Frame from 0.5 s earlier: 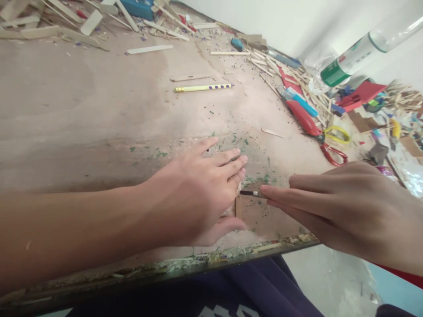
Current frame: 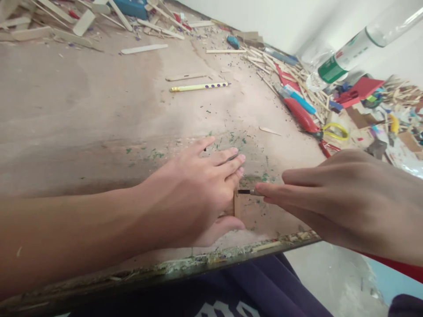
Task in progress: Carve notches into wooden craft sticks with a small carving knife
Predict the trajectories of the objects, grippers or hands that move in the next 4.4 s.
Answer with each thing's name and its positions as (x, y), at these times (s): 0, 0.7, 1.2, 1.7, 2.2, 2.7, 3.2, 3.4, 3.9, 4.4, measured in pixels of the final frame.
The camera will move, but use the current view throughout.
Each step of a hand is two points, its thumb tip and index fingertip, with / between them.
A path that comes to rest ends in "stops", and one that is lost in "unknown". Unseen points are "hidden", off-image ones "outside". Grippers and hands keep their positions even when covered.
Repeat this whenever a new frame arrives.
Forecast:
wooden craft stick: (237, 201) (236, 201) (237, 201) (236, 200) (236, 201) (236, 201) (237, 201) (237, 201) (235, 196) (231, 189)
left hand: (246, 217)/(241, 172) (248, 215)/(241, 171) (250, 214)/(240, 170) (249, 216)/(241, 171) (251, 214)/(239, 171) (248, 215)/(240, 171) (249, 214)/(239, 172) (249, 216)/(240, 173) (236, 208)/(236, 172) (199, 156)/(190, 164)
right hand: (284, 194)/(265, 201) (278, 198)/(258, 188) (282, 201)/(258, 190) (280, 202)/(260, 191) (287, 202)/(261, 197) (288, 202)/(259, 193) (282, 196)/(257, 191) (285, 194)/(260, 193) (291, 200)/(259, 193) (272, 178)/(248, 188)

